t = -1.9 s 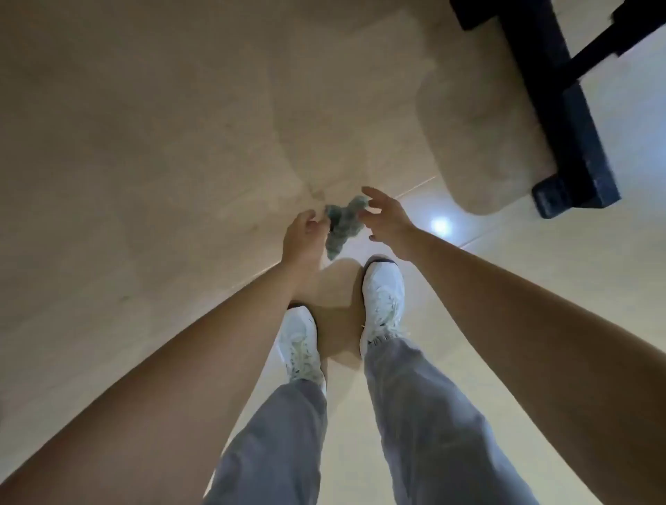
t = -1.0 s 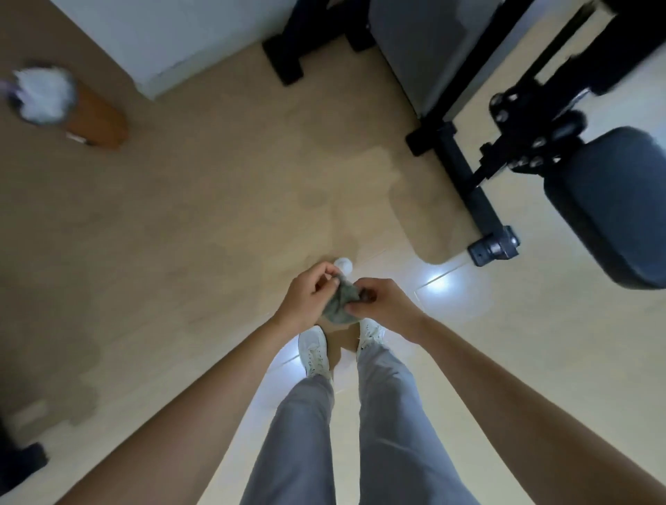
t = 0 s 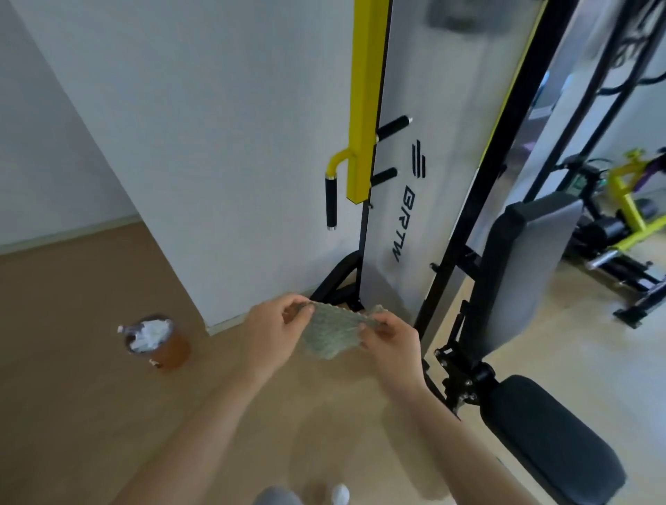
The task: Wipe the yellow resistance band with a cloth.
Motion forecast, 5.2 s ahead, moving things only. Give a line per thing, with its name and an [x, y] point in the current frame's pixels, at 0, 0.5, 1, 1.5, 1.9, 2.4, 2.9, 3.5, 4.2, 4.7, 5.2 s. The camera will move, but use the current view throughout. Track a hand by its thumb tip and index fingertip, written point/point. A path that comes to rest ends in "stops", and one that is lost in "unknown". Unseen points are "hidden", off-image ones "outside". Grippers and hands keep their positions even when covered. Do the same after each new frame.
gray-green cleaning cloth: [333, 329] [318, 181] [332, 168] [332, 171] [338, 161] [336, 150] [345, 144] [356, 103] [353, 110] [357, 56] outside
left hand: [310, 307]/[313, 311] [309, 160]/[306, 165] [338, 153]/[339, 155] [337, 160]/[341, 149] [339, 151]/[345, 145] [335, 147]/[339, 136] [349, 129]/[357, 123] [357, 100]/[357, 79] [357, 100]/[358, 78] [356, 36]/[361, 17] outside
right hand: [360, 327]/[359, 326] [336, 184]/[338, 178] [336, 165]/[346, 158] [333, 177]/[347, 163] [336, 166]/[348, 156] [339, 152]/[352, 146] [357, 143]/[371, 134] [367, 104]/[379, 83] [360, 106]/[373, 92] [369, 47]/[382, 28] outside

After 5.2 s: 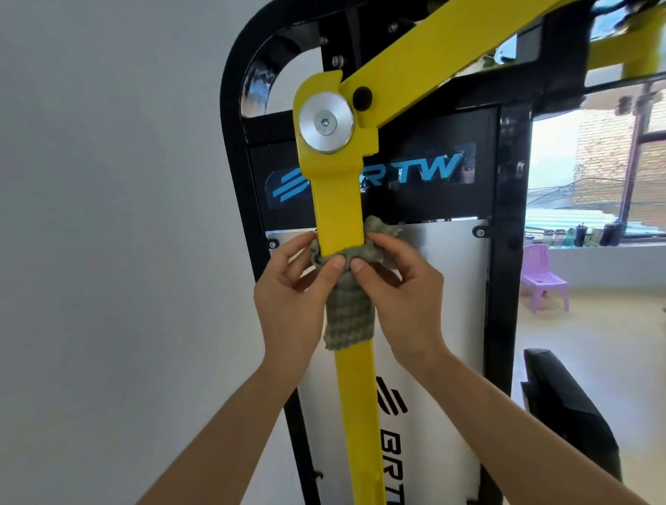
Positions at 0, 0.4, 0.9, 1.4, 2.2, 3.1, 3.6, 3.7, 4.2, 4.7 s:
gray-green cleaning cloth: [349, 289] [344, 237] [342, 253] [357, 363] [376, 493] [392, 466] outside outside [394, 500] outside
left hand: [337, 257]/[314, 233] [332, 203]/[302, 176] [333, 230]/[315, 215] [349, 355]/[331, 330] [358, 491]/[355, 477] outside/[360, 491] outside/[361, 491] outside/[361, 491] outside/[360, 488] outside/[364, 486]
right hand: [357, 263]/[367, 234] [353, 197]/[365, 176] [355, 240]/[375, 203] [367, 358]/[384, 314] [396, 491]/[395, 486] [392, 468]/[402, 421] outside outside/[391, 494] outside/[386, 480] outside/[409, 495]

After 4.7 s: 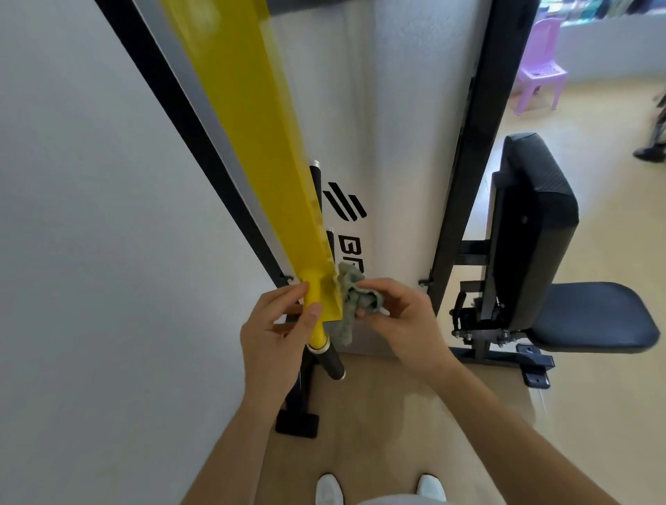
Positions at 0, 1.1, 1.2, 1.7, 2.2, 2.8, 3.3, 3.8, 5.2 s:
gray-green cleaning cloth: [354, 297] [307, 290] [310, 299] [303, 287] [317, 310] [273, 302] [288, 314] [325, 317] [347, 274]
left hand: [315, 303]/[305, 284] [302, 295]/[307, 275] [308, 305]/[315, 288] [307, 293]/[302, 268] [324, 317]/[322, 302] [271, 298]/[269, 280] [288, 312]/[285, 297] [299, 328]/[299, 305] [323, 303]/[310, 289]
right hand: [357, 314]/[353, 286] [300, 299]/[333, 246] [300, 298]/[334, 245] [301, 298]/[342, 248] [308, 299]/[347, 249] [289, 305]/[316, 266] [306, 330]/[323, 285] [346, 325]/[338, 309] [349, 250]/[332, 258]

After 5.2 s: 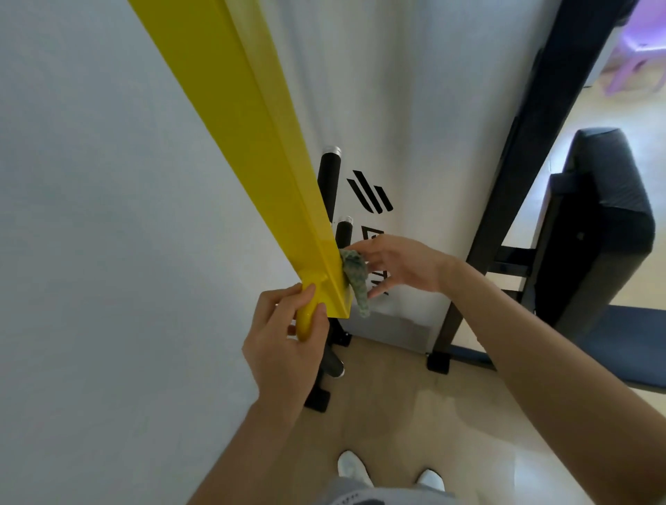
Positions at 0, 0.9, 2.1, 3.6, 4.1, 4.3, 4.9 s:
gray-green cleaning cloth: [356, 276] [354, 270] [352, 257] [340, 307] [341, 307] [336, 315] [341, 314]
left hand: [321, 306]/[311, 289] [317, 311]/[306, 296] [324, 313]/[311, 296] [346, 322]/[308, 296] [330, 303]/[305, 290] [331, 308]/[305, 294] [323, 317]/[308, 291]
right hand: [360, 251]/[343, 256] [352, 210]/[332, 247] [360, 241]/[340, 246] [346, 306]/[344, 300] [342, 297]/[343, 291] [337, 311]/[340, 303] [344, 304]/[346, 299]

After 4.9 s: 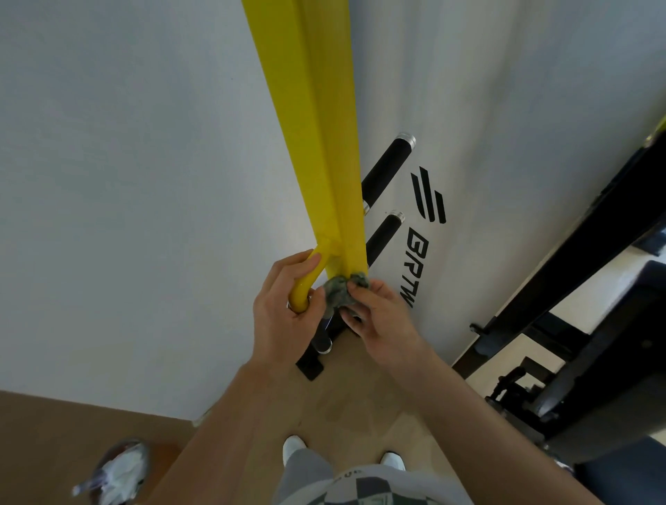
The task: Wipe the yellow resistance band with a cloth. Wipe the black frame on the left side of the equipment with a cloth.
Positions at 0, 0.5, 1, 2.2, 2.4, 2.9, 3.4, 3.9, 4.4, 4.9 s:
gray-green cleaning cloth: [341, 295] [355, 309] [244, 305] [205, 112] [200, 50] outside hidden hidden hidden hidden
left hand: [318, 287]/[314, 258] [317, 295]/[317, 257] [242, 283]/[259, 278] [189, 56]/[193, 74] outside/[184, 4] outside unknown
right hand: [347, 287]/[352, 284] [369, 310]/[367, 302] [262, 285]/[252, 274] [233, 129]/[235, 131] [246, 61]/[237, 57] outside unknown

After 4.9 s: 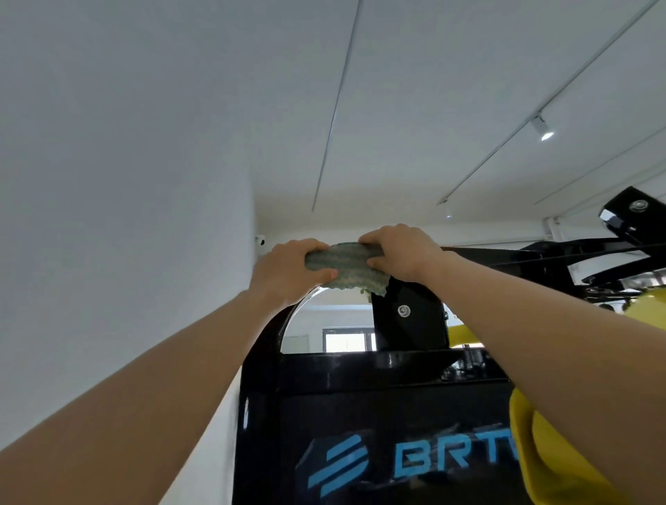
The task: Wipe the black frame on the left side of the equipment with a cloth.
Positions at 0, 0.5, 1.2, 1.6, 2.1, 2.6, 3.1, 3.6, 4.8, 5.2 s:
gray-green cleaning cloth: [350, 266] [295, 287] [266, 342] [324, 359] [396, 367] [323, 362] [272, 319] [285, 285] [249, 445] outside
left hand: [336, 270]/[329, 245] [286, 308]/[273, 286] [267, 377]/[251, 326] [298, 384]/[303, 349] [385, 381]/[387, 337] [303, 388]/[292, 353] [267, 329]/[258, 295] [286, 296]/[290, 274] [232, 442]/[234, 447] outside
right hand: [368, 259]/[361, 244] [309, 284]/[302, 251] [279, 347]/[277, 313] [363, 360]/[365, 374] [428, 371]/[429, 372] [341, 385]/[345, 369] [282, 357]/[277, 316] [307, 304]/[300, 295] [268, 435]/[276, 422] outside

